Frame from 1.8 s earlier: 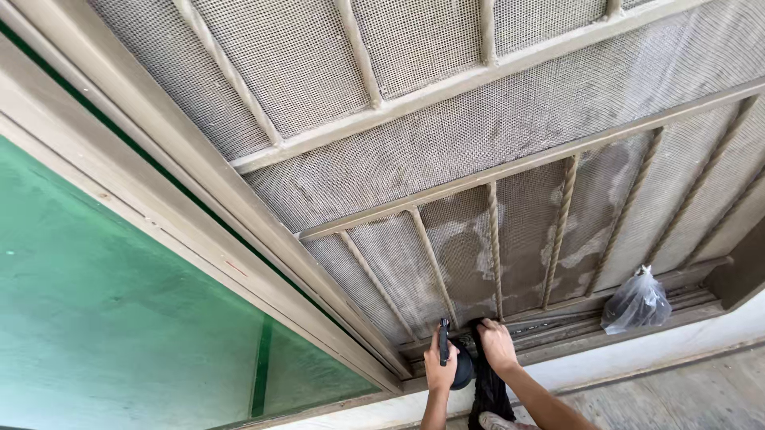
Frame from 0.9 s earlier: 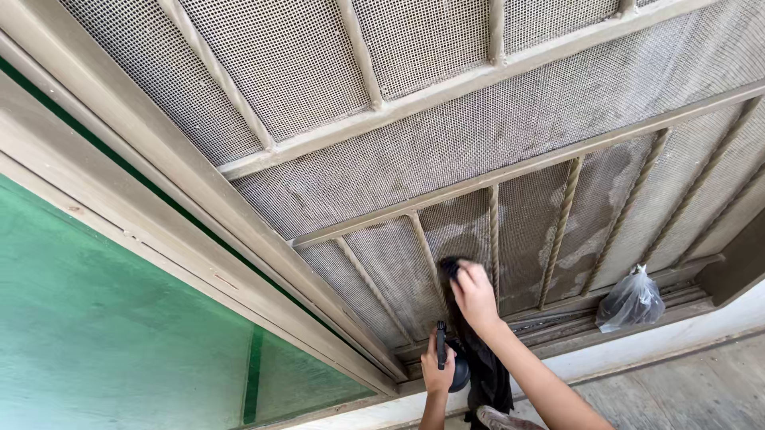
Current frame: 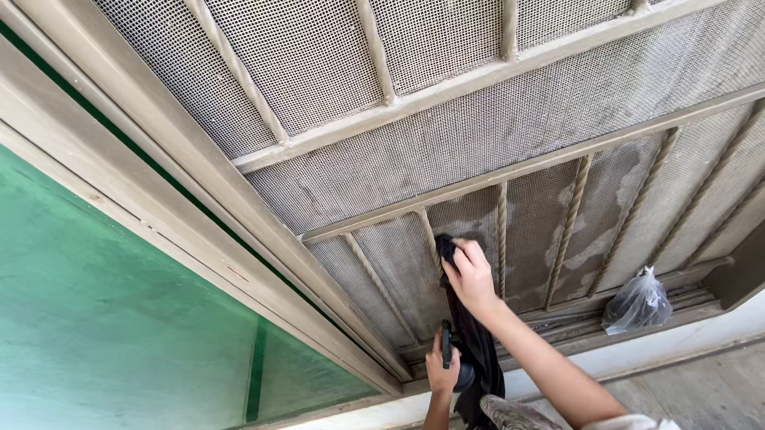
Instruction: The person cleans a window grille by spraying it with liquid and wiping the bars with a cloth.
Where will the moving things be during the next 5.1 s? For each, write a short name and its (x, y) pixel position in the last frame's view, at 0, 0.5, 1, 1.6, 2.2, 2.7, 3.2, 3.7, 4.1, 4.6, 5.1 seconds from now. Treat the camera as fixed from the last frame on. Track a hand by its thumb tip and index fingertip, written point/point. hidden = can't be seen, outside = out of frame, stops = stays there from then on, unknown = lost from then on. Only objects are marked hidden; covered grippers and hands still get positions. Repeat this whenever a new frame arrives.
long black cloth: (476, 344) (477, 326) (496, 329) (497, 326) (496, 348) (495, 339) (490, 365) (492, 348) (491, 368) (495, 372) (542, 331)
right hand: (444, 258)/(449, 247) (439, 228)/(441, 213) (463, 224)/(465, 205) (474, 230)/(477, 212) (476, 289)/(472, 274) (457, 242)/(465, 229) (468, 308)/(465, 297) (459, 280)/(459, 266) (471, 322)/(465, 312) (501, 334)/(492, 319) (515, 219)/(514, 206)

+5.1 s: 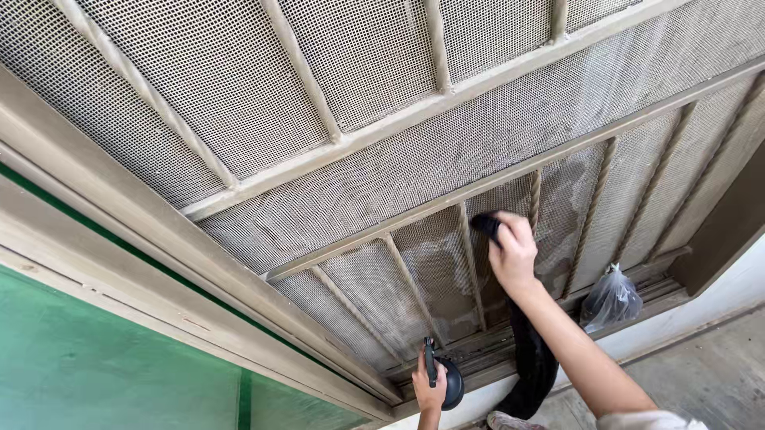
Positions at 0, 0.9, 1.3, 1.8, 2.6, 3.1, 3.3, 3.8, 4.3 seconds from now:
black spray bottle: (447, 380) (465, 390) (491, 384) (500, 341) (502, 367) (501, 382) (501, 387) (509, 399) (508, 403)
long black cloth: (530, 346) (527, 339) (561, 323) (556, 336) (568, 326) (537, 359) (535, 364) (539, 372) (579, 347)
left hand: (436, 357)/(425, 339) (452, 361)/(424, 343) (470, 348)/(451, 335) (485, 301)/(481, 279) (488, 324)/(487, 306) (487, 340)/(487, 324) (487, 348)/(486, 328) (496, 355)/(498, 338) (495, 361)/(497, 343)
right hand: (492, 234)/(490, 221) (482, 241)/(492, 229) (531, 213)/(544, 208) (491, 247)/(489, 234) (521, 229)/(523, 217) (510, 312)/(501, 302) (508, 318)/(500, 310) (509, 320)/(505, 311) (530, 259)/(532, 255)

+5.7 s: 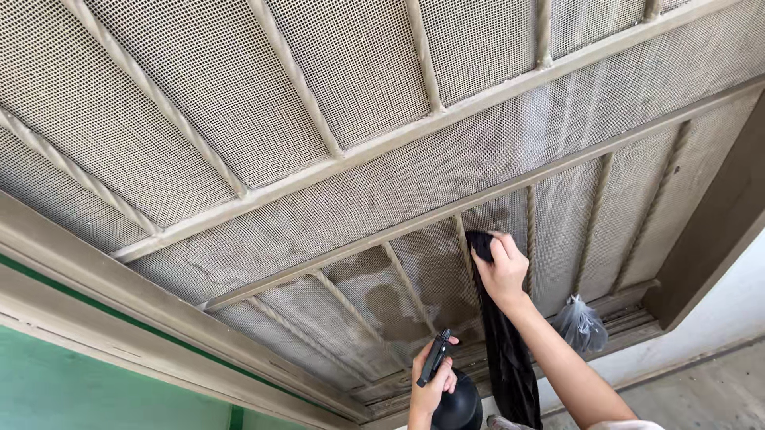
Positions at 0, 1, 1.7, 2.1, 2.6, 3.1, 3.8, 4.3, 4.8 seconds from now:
long black cloth: (508, 349) (528, 338) (515, 347) (514, 352) (502, 342) (508, 337) (513, 359) (527, 351) (523, 351)
right hand: (474, 247)/(486, 239) (500, 216)/(512, 211) (473, 232)/(485, 220) (477, 229)/(490, 220) (475, 237)/(486, 225) (489, 224)/(500, 215) (489, 273)/(491, 263) (502, 254)/(499, 240) (500, 240)/(502, 226)

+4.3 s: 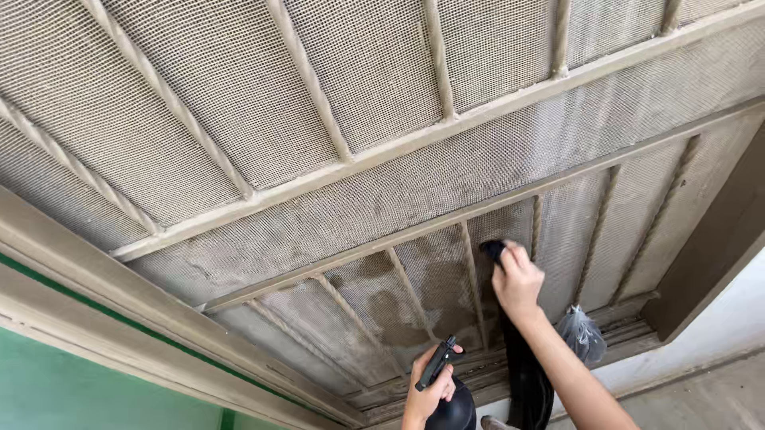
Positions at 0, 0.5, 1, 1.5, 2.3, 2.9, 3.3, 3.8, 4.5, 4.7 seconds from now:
black spray bottle: (452, 401) (452, 400) (448, 402) (440, 401) (471, 389) (504, 414) (511, 414) (503, 415) stops
long black cloth: (525, 362) (521, 362) (516, 365) (502, 357) (529, 361) (544, 374) (540, 378) (552, 352) (569, 335) (595, 319)
left hand: (451, 367)/(458, 351) (454, 365)/(461, 350) (450, 365)/(458, 351) (441, 364)/(449, 350) (475, 346)/(482, 332) (500, 375)/(506, 359) (504, 374)/(507, 359) (494, 377)/(495, 360) stops
right hand: (502, 264)/(499, 249) (501, 249)/(503, 236) (503, 281)/(509, 275) (488, 259)/(494, 252) (513, 272)/(512, 261) (518, 291)/(515, 279) (515, 318)/(505, 309) (543, 256)/(555, 243) (555, 230)/(563, 226) (562, 187)/(561, 170)

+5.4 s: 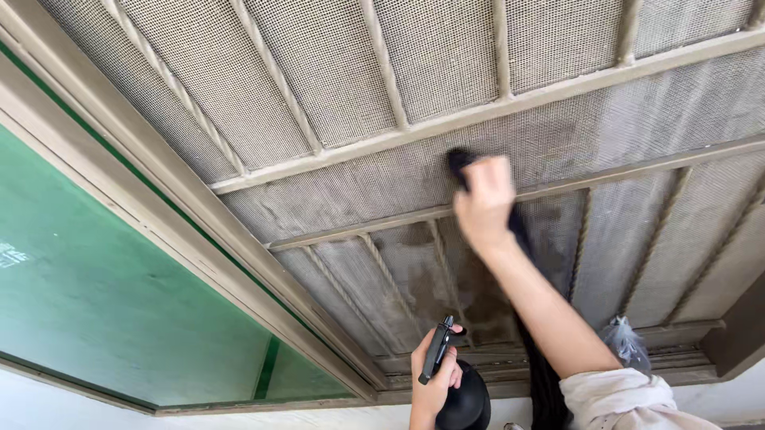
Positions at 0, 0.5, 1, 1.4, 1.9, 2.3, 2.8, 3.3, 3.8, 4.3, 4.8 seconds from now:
black spray bottle: (460, 388) (418, 373) (402, 365) (391, 367) (390, 383) (406, 375) (426, 370) (400, 372) (363, 378) (370, 382) (403, 374)
long black cloth: (533, 340) (492, 298) (407, 322) (422, 287) (364, 308) (410, 283) (546, 298) (441, 302) (319, 297) (295, 291) (394, 260)
left hand: (453, 350)/(458, 332) (410, 335)/(418, 314) (382, 339)/(376, 306) (378, 349)/(381, 316) (374, 356)/(381, 330) (388, 349)/(398, 325) (408, 345)/(419, 319) (381, 350)/(389, 322) (348, 357)/(354, 330) (355, 360)/(364, 333) (388, 347)/(400, 321)
right hand: (468, 189)/(468, 173) (516, 152)/(516, 141) (323, 213)/(314, 207) (426, 165)/(423, 160) (315, 183)/(301, 171) (396, 168)/(388, 154) (608, 116)/(609, 94) (394, 162)/(383, 150) (245, 204)/(234, 194) (267, 212)/(253, 201) (392, 179)/(385, 162)

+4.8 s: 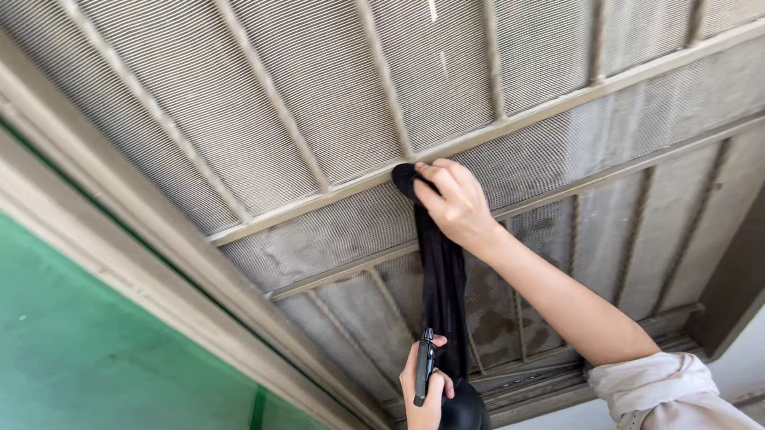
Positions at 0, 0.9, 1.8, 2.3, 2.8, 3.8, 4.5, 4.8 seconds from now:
black spray bottle: (458, 400) (530, 367) (551, 366) (550, 364) (557, 361) (584, 375) (541, 419) outside
long black cloth: (442, 275) (728, 212) (733, 246) outside outside outside (711, 376) (637, 368)
left hand: (435, 376)/(440, 345) (506, 344)/(512, 318) (527, 338)/(535, 312) (525, 335)/(536, 309) (535, 336)/(545, 311) (563, 343)/(570, 318) (519, 382)/(519, 351) (497, 396)/(497, 364)
right hand: (424, 194)/(417, 179) (667, 89)/(672, 66) outside outside outside outside (719, 307)/(697, 298) (607, 313)/(588, 310)

